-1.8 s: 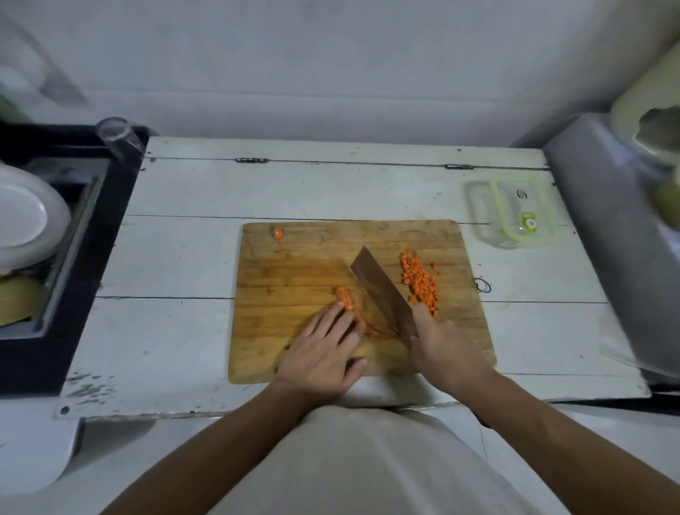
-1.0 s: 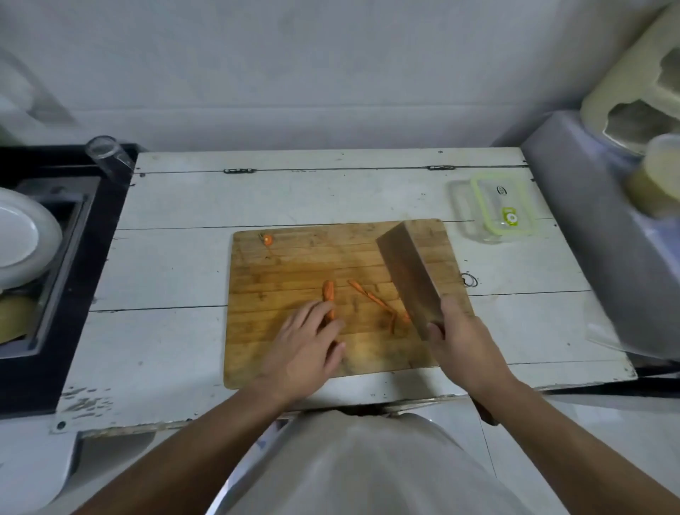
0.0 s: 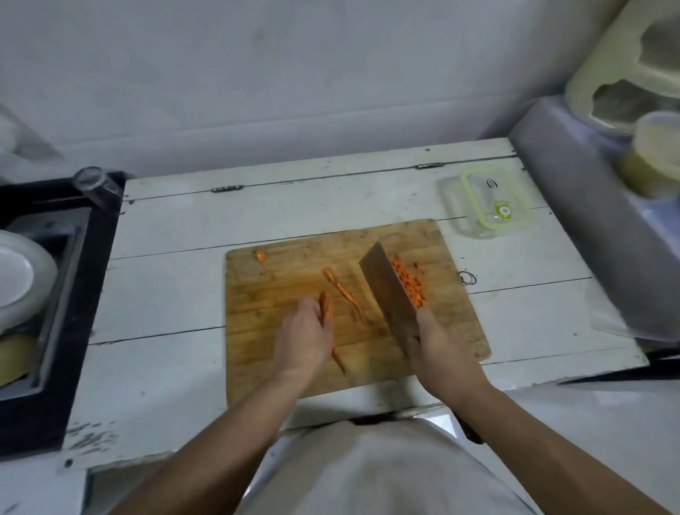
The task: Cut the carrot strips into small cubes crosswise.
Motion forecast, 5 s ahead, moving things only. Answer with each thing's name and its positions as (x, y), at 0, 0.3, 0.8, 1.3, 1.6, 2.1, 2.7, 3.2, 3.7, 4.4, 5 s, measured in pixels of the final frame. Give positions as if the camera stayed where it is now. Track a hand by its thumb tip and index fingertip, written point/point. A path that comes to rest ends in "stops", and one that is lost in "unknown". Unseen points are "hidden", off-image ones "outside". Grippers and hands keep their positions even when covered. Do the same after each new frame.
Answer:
cleaver with wooden handle: (395, 304) (365, 290) (340, 305) (330, 303) (332, 304) (329, 304) (330, 303) (328, 301) (336, 305) (340, 310) (336, 311)
left hand: (327, 312)/(322, 317) (333, 332)/(334, 337) (327, 345)/(325, 316) (327, 346)/(326, 317) (326, 345)/(324, 316) (326, 347)/(323, 314) (318, 333)/(322, 309) (317, 334)/(322, 310) (326, 364)/(336, 335) (343, 374)/(351, 345) (335, 384)/(338, 352)
right hand: (416, 337)/(415, 324) (395, 330)/(389, 319) (370, 342)/(364, 334) (357, 338)/(348, 328) (370, 346)/(358, 334) (363, 346)/(351, 333) (361, 351)/(353, 313) (360, 352)/(351, 313) (368, 347)/(361, 336) (369, 334)/(360, 325) (371, 344)/(358, 335)

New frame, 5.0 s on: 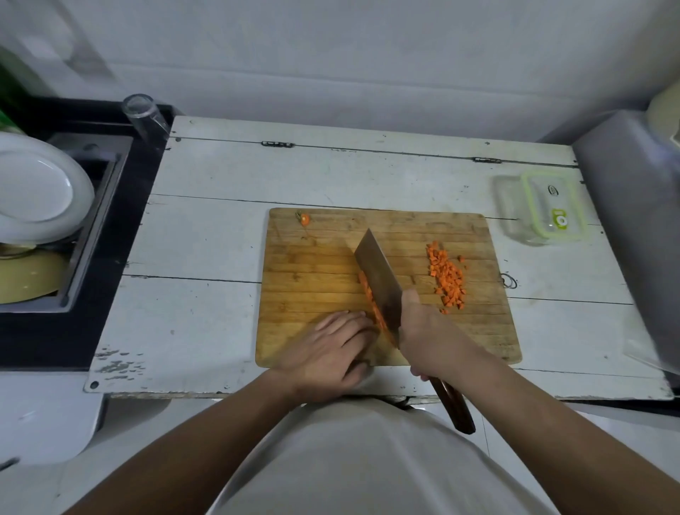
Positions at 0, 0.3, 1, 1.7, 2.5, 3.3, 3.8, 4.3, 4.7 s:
cleaver with wooden handle: (385, 289) (383, 285) (372, 281) (386, 281) (408, 281) (416, 298) (396, 296) (399, 322) (409, 319)
thick tapered carrot strip: (375, 308) (372, 303) (368, 295) (368, 294) (371, 298) (382, 302) (352, 300) (341, 304) (348, 309)
left hand: (368, 359)/(374, 330) (374, 357)/(377, 314) (371, 348)/(374, 305) (371, 336)/(377, 320) (371, 295)/(365, 309) (364, 328)/(387, 333) (338, 343)/(345, 338) (355, 333)/(358, 319) (342, 334)/(352, 325)
right hand: (415, 328)/(405, 317) (414, 331)/(403, 313) (391, 332)/(389, 293) (398, 323)/(401, 309) (423, 322)/(427, 302) (429, 338)/(434, 321) (423, 327)/(425, 317) (453, 346)/(433, 330) (464, 334)/(450, 327)

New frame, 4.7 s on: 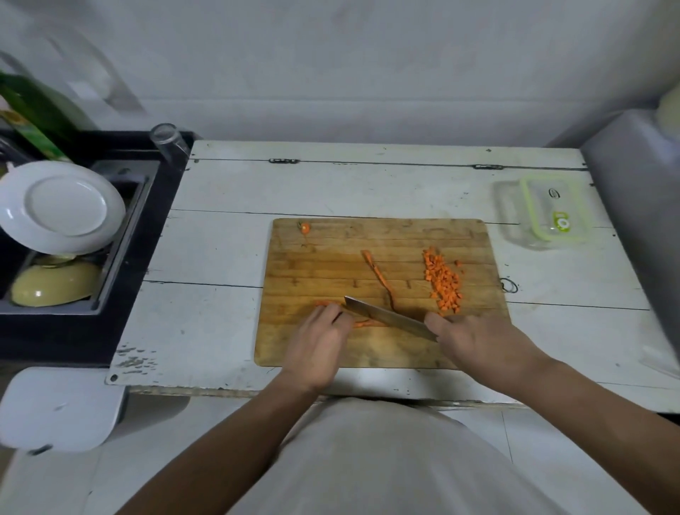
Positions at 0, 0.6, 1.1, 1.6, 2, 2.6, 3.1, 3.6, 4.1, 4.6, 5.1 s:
cleaver with wooden handle: (398, 321) (396, 315) (399, 315) (357, 304) (337, 304) (387, 267) (442, 267) (427, 273) (389, 290) (374, 289) (356, 300)
thick tapered carrot strip: (344, 312) (347, 312) (334, 303) (326, 316) (323, 318) (294, 300) (288, 316) stops
long carrot strip: hidden hidden hidden hidden hidden (345, 301) (346, 293) (362, 293) (341, 305) stops
left hand: (337, 336)/(347, 327) (352, 326)/(358, 327) (341, 334)/(346, 336) (327, 329)/(327, 315) (325, 327)/(329, 315) (295, 304)/(291, 300) (323, 272)/(331, 275) (343, 290)/(340, 291) (343, 317)/(347, 325) (343, 324)/(343, 325) (351, 318)/(349, 326)
right hand: (453, 335)/(437, 328) (453, 325)/(431, 315) (439, 324)/(430, 315) (392, 326)/(390, 322) (390, 321)/(365, 309) (401, 287)/(395, 277) (451, 292)/(447, 282) (439, 298)/(434, 287) (405, 315)/(404, 309) (393, 316)/(396, 315) (388, 333)/(381, 327)

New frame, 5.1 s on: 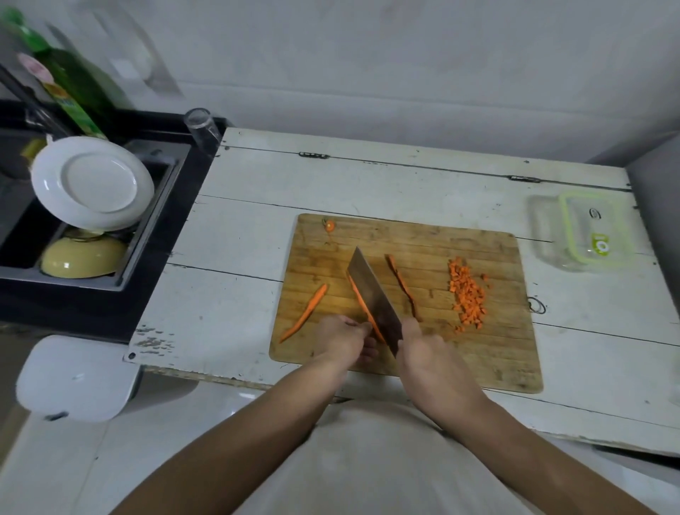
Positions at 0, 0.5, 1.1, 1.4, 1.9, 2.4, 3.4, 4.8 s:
cleaver with wooden handle: (378, 306) (374, 305) (377, 306) (374, 304) (369, 300) (363, 291) (359, 281) (387, 301)
left hand: (369, 323)/(367, 331) (373, 322)/(367, 329) (376, 320)/(368, 327) (373, 321)/(366, 328) (373, 322)/(365, 329) (370, 319)/(365, 328) (383, 309)/(378, 325) (373, 321)/(369, 332)
right hand: (408, 343)/(401, 337) (407, 347)/(398, 339) (414, 356)/(400, 340) (410, 354)/(398, 338) (402, 356)/(392, 331) (391, 341)/(384, 315) (385, 322)/(379, 305) (424, 349)/(410, 329)

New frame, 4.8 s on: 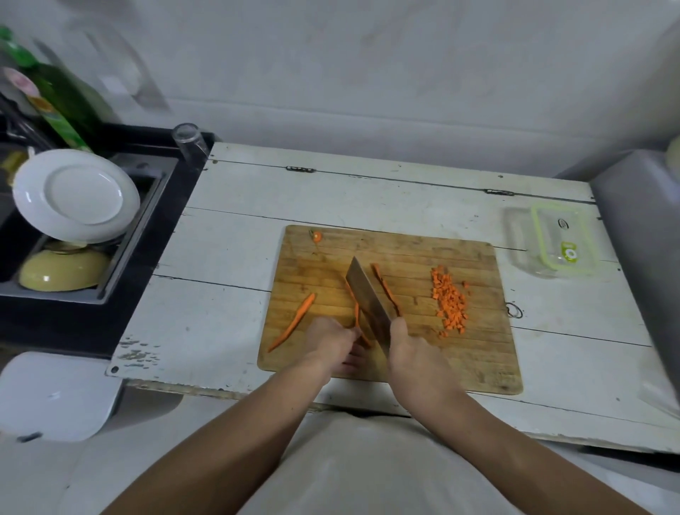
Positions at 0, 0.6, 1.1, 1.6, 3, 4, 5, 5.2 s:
cleaver with wooden handle: (373, 308) (363, 301) (341, 271) (365, 258) (492, 262) (452, 285) (450, 301) (455, 305)
long carrot strip: (358, 316) (354, 313) (352, 308) (353, 311) (364, 305) (364, 305) (364, 327) (366, 333)
curved thin carrot strip: hidden hidden hidden hidden (418, 309) (333, 324) (348, 329) (345, 321)
left hand: (360, 328)/(356, 339) (356, 329)/(356, 338) (363, 324)/(360, 340) (364, 326)/(361, 345) (413, 312)/(416, 295) (332, 319)/(329, 317) (340, 312)/(359, 303) (356, 338)/(364, 326)
right hand: (409, 353)/(395, 334) (402, 351)/(388, 322) (371, 304)/(362, 286) (383, 284)/(382, 277) (487, 280)/(487, 278) (449, 302)/(450, 300) (448, 317)/(446, 308) (451, 321)/(449, 308)

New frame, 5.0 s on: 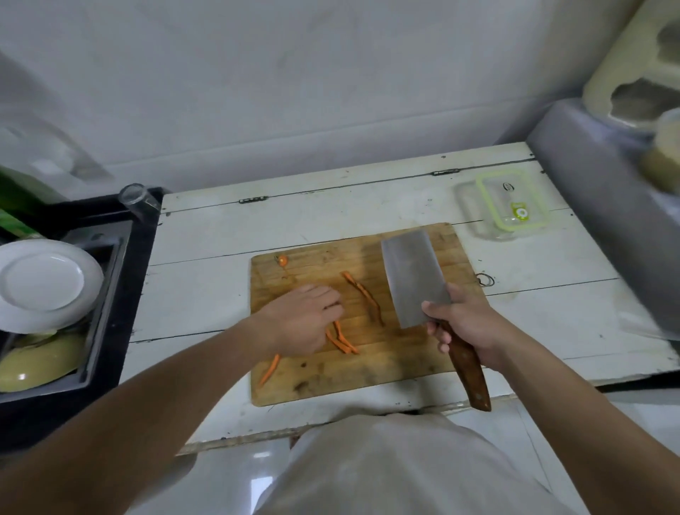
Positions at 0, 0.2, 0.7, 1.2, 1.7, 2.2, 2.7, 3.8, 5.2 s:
cleaver with wooden handle: (420, 289) (424, 292) (440, 292) (429, 300) (420, 306) (433, 289) (410, 315) (395, 355) (367, 320)
thin carrot strip: (367, 294) (367, 294) (371, 301) (365, 336) (360, 319) (369, 303) (349, 332) (339, 325) (339, 324)
long carrot strip: (342, 337) (346, 343) (306, 290) stops
curved thin carrot strip: (334, 341) (328, 334) (315, 318) (303, 303) stops
left hand: (321, 327)/(338, 314) (343, 348)/(349, 334) (370, 293)/(365, 284) (350, 347)/(355, 341) (349, 334)/(358, 319) (387, 329)/(374, 307) (325, 340)/(337, 327) (362, 373)/(362, 347) (330, 342)/(320, 319)
right hand: (421, 305)/(418, 296) (424, 308)/(421, 296) (440, 310)/(437, 302) (440, 325)/(439, 325) (431, 327)/(429, 319) (443, 310)/(447, 307) (442, 336)/(448, 341) (449, 399)/(437, 384) (397, 340)/(405, 340)

